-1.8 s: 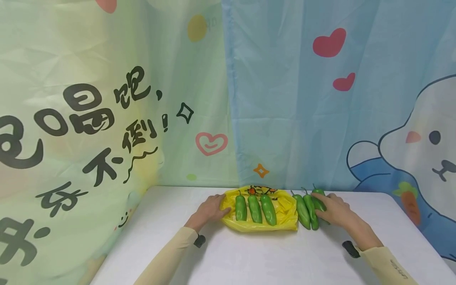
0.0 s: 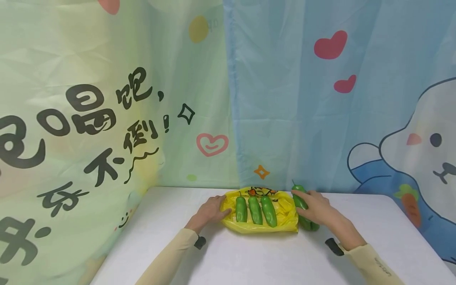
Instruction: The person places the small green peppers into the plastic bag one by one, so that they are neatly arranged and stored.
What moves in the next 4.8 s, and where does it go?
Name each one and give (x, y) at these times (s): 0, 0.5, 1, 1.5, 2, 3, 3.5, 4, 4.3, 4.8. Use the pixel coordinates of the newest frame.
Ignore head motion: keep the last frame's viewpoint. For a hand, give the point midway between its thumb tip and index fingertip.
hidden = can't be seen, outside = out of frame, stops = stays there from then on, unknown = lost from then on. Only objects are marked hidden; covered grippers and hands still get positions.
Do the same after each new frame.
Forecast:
small green pepper: (301, 199) (293, 200) (286, 203) (283, 202) (281, 204) (278, 206) stops
right hand: (297, 199) (291, 201) (284, 203) (281, 203) stops

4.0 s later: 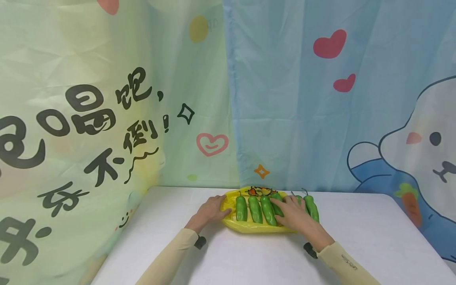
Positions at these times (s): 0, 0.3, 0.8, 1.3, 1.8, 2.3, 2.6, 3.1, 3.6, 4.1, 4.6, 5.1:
right hand: (277, 206) (277, 205) (279, 204) (283, 205) (287, 206) (295, 208) (300, 209) (308, 209) (310, 209) (312, 211) stops

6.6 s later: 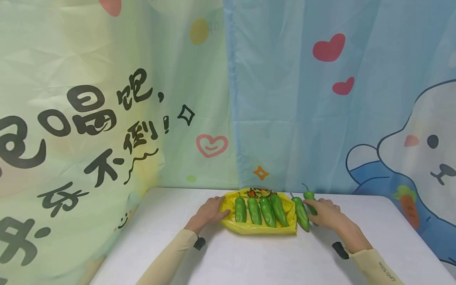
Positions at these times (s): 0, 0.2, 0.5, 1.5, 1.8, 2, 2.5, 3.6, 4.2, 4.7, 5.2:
small green pepper: (311, 206) (310, 206) (307, 206) (297, 204) (293, 204) (290, 203) (279, 201) (262, 203) stops
right hand: (309, 207) (308, 208) (305, 208) (294, 207) (291, 206) (287, 205) (277, 205) (260, 205) (259, 205) stops

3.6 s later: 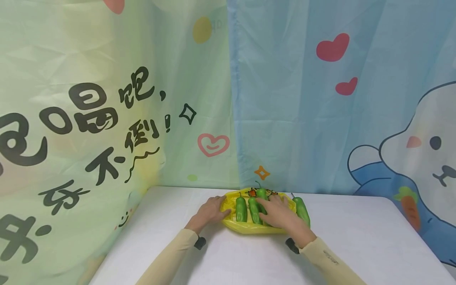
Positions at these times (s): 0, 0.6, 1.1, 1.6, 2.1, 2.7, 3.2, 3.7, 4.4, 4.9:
right hand: (261, 205) (260, 205) (258, 205) (257, 206) (255, 204) (256, 202) (263, 202) (274, 200) (293, 205) (300, 211)

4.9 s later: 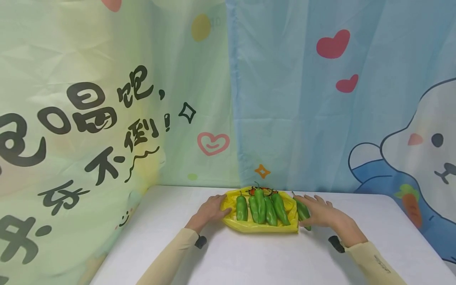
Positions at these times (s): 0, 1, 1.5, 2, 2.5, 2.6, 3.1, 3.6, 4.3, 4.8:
small green pepper: (304, 212) (303, 212) (303, 211) (303, 211) (304, 211) (304, 211) (304, 210) (305, 207) (299, 204) (293, 203)
right hand: (300, 209) (300, 209) (299, 209) (299, 208) (300, 207) (300, 207) (300, 206) (300, 204) (295, 201) (289, 201)

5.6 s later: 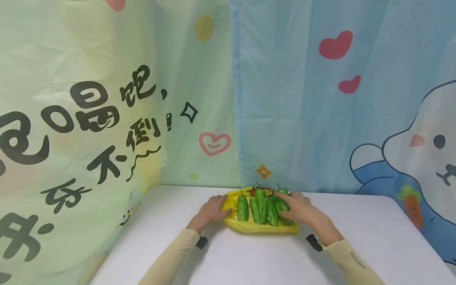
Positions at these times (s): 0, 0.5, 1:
small green pepper: (284, 203) (277, 201) (274, 201)
right hand: (281, 201) (274, 200) (270, 199)

